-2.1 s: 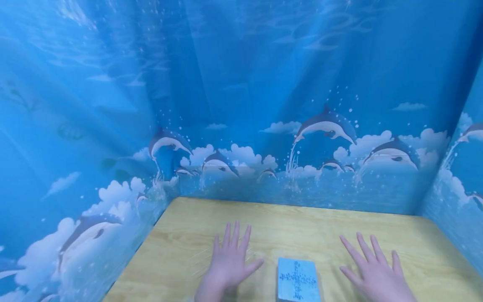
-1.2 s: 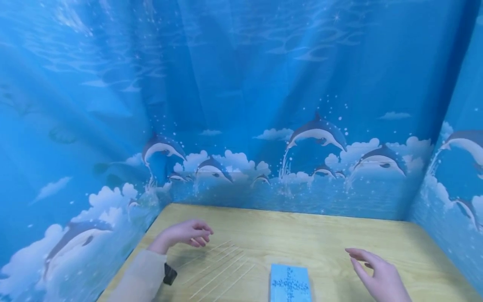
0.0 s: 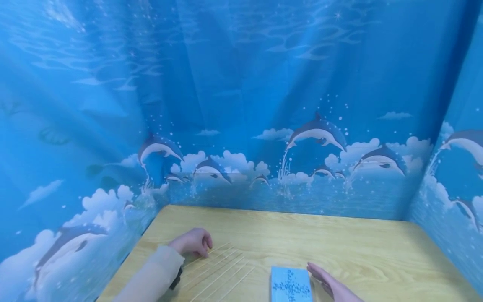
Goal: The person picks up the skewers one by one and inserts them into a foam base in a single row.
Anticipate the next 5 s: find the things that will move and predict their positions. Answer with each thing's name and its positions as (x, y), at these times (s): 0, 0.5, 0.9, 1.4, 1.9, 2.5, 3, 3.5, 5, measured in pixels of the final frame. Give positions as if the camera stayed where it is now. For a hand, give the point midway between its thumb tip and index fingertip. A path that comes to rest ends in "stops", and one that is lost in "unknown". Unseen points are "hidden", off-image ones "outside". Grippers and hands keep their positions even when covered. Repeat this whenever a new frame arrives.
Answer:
thin bamboo skewer: (206, 256) (206, 254) (194, 258) (217, 227) (247, 237) (295, 247) (303, 251) (305, 249) (308, 253)
left hand: (208, 253) (206, 255) (206, 246) (217, 228) (249, 237) (296, 250) (305, 252) (307, 250) (308, 256)

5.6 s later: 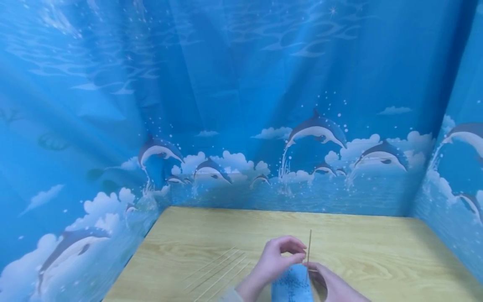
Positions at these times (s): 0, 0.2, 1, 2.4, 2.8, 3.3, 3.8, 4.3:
thin bamboo skewer: (209, 263) (209, 263) (209, 263) (209, 263) (209, 263) (204, 261) (202, 259) (228, 233)
left hand: (306, 252) (293, 245) (226, 234) (213, 258) (211, 259) (210, 259) (213, 249) (226, 239)

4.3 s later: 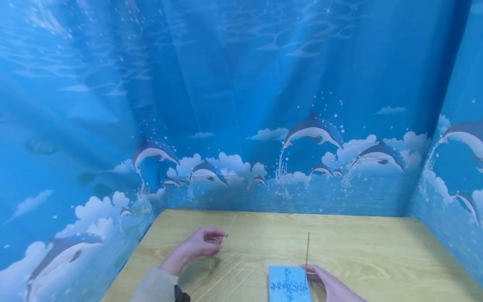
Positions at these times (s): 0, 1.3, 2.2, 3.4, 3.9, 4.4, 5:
thin bamboo skewer: (224, 237) (288, 246) (301, 254) stops
left hand: (223, 242) (289, 248) (302, 256) stops

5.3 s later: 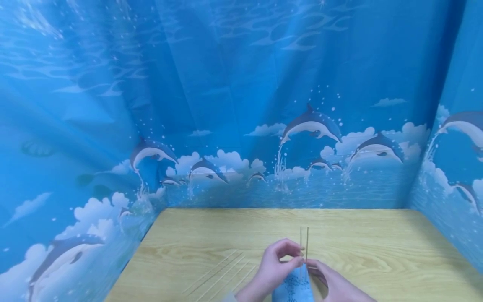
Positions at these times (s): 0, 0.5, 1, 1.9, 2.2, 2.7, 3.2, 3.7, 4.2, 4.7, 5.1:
thin bamboo skewer: (212, 270) (212, 270) (212, 270) (212, 270) (212, 270) (212, 270) (212, 270) (211, 270) (207, 268) (226, 241) (240, 240)
left hand: (303, 254) (295, 249) (247, 236) (217, 245) (215, 252) (215, 261) (215, 266) (215, 267) (214, 262) (223, 245) (243, 243)

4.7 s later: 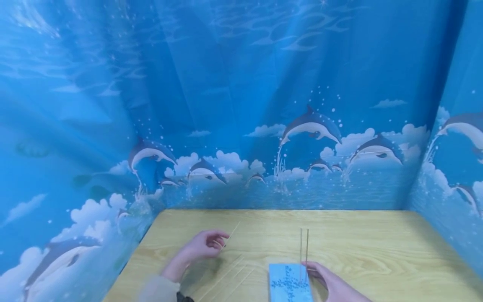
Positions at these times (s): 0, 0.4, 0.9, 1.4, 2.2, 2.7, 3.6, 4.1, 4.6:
thin bamboo skewer: (226, 242) (240, 242) (265, 244) (282, 244) (295, 251) (296, 252) (299, 255) stops
left hand: (223, 247) (243, 245) (267, 247) (285, 247) (298, 253) (298, 252) (299, 261) (297, 258) (298, 257)

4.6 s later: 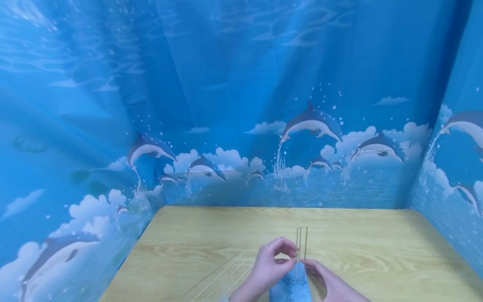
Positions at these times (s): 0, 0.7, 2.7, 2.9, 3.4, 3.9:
left hand: (297, 255) (288, 252) (211, 269) stops

